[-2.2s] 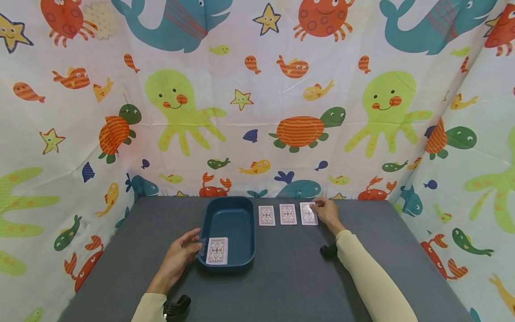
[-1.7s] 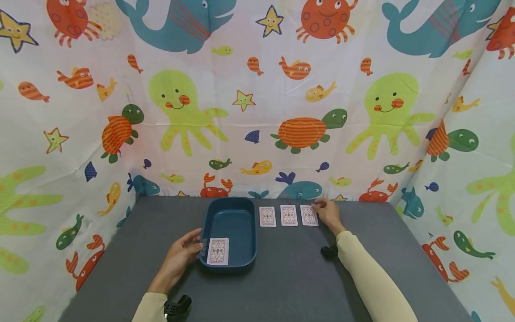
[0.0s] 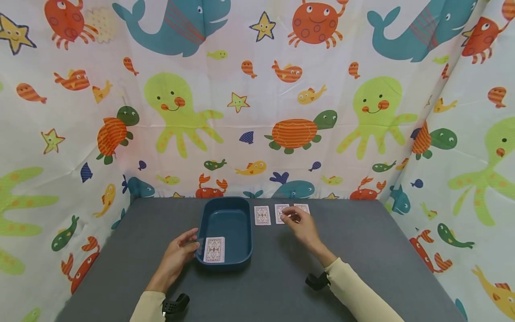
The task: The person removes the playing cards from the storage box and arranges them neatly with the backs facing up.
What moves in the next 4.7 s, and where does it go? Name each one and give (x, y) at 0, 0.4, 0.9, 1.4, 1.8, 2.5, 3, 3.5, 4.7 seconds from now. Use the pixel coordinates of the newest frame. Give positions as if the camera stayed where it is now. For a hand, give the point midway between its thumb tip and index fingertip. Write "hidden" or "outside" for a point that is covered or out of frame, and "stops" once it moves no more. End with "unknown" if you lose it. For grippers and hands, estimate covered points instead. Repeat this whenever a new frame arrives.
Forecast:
red-patterned playing card: (214, 250) (214, 250) (214, 250) (214, 250) (214, 250) (214, 250) (214, 250) (214, 248) (214, 232)
right hand: (283, 213) (265, 214) (242, 218) (223, 224) (218, 232) (219, 238) (220, 242) (221, 241) (222, 220)

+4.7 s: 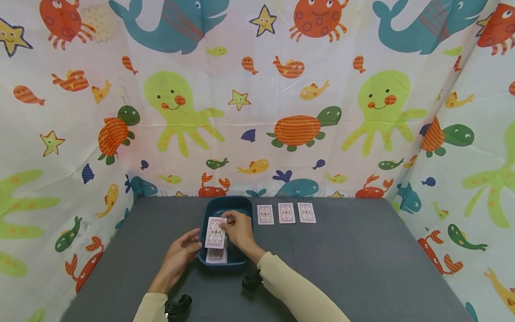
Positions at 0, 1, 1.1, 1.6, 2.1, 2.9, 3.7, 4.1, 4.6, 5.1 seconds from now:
red-patterned playing card: (216, 233) (242, 224) (245, 223) (268, 220) (292, 218) (318, 214) (325, 210) stops
right hand: (224, 220) (250, 210) (254, 209) (276, 206) (298, 204) (323, 201) (331, 199) stops

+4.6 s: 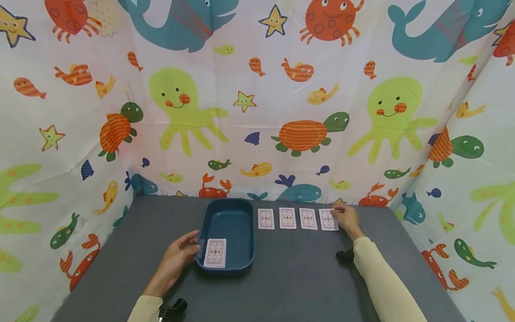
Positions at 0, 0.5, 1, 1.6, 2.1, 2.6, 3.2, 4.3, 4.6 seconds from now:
right hand: (334, 208) (335, 208) (335, 208) (322, 208) (299, 215) (279, 220) (257, 226) (221, 227) (216, 229)

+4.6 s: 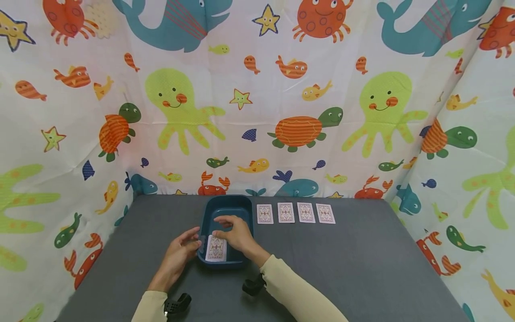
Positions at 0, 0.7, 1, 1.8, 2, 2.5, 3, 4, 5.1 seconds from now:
red-patterned playing card: (216, 249) (216, 249) (216, 249) (216, 248) (216, 247) (216, 242) (216, 236) (219, 224) (244, 229)
right hand: (216, 225) (219, 230) (219, 233) (221, 239) (222, 240) (222, 232) (222, 223) (226, 210) (250, 213)

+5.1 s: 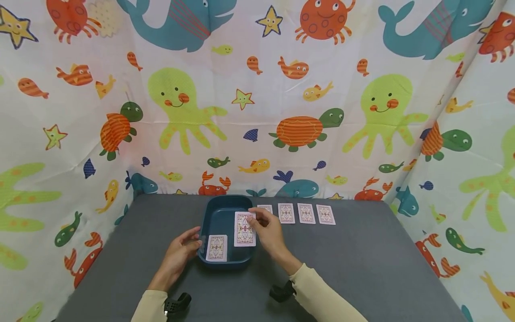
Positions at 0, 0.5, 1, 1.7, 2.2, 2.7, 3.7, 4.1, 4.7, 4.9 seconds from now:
red-patterned playing card: (245, 229) (264, 234) (272, 234) (267, 235) stops
right hand: (251, 213) (270, 219) (277, 220) (272, 223) (270, 224) (271, 225) (269, 221) (264, 217) (237, 218) (230, 220)

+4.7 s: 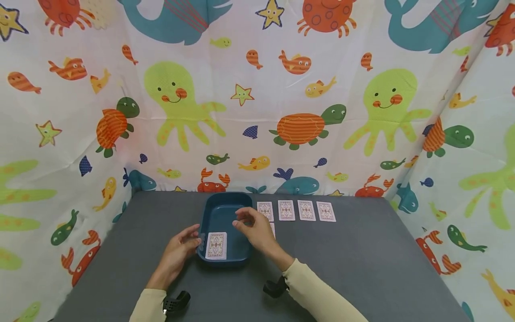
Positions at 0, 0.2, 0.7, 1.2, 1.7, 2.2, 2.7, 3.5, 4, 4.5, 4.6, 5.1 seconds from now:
red-patterned playing card: (216, 246) (216, 246) (216, 246) (216, 246) (216, 246) (216, 246) (217, 246) (216, 241) (216, 234) (219, 228) (222, 228) (238, 230)
right hand: (237, 216) (230, 218) (222, 222) (219, 225) (221, 230) (222, 234) (223, 236) (223, 232) (224, 222) (228, 216) (230, 215) (246, 217)

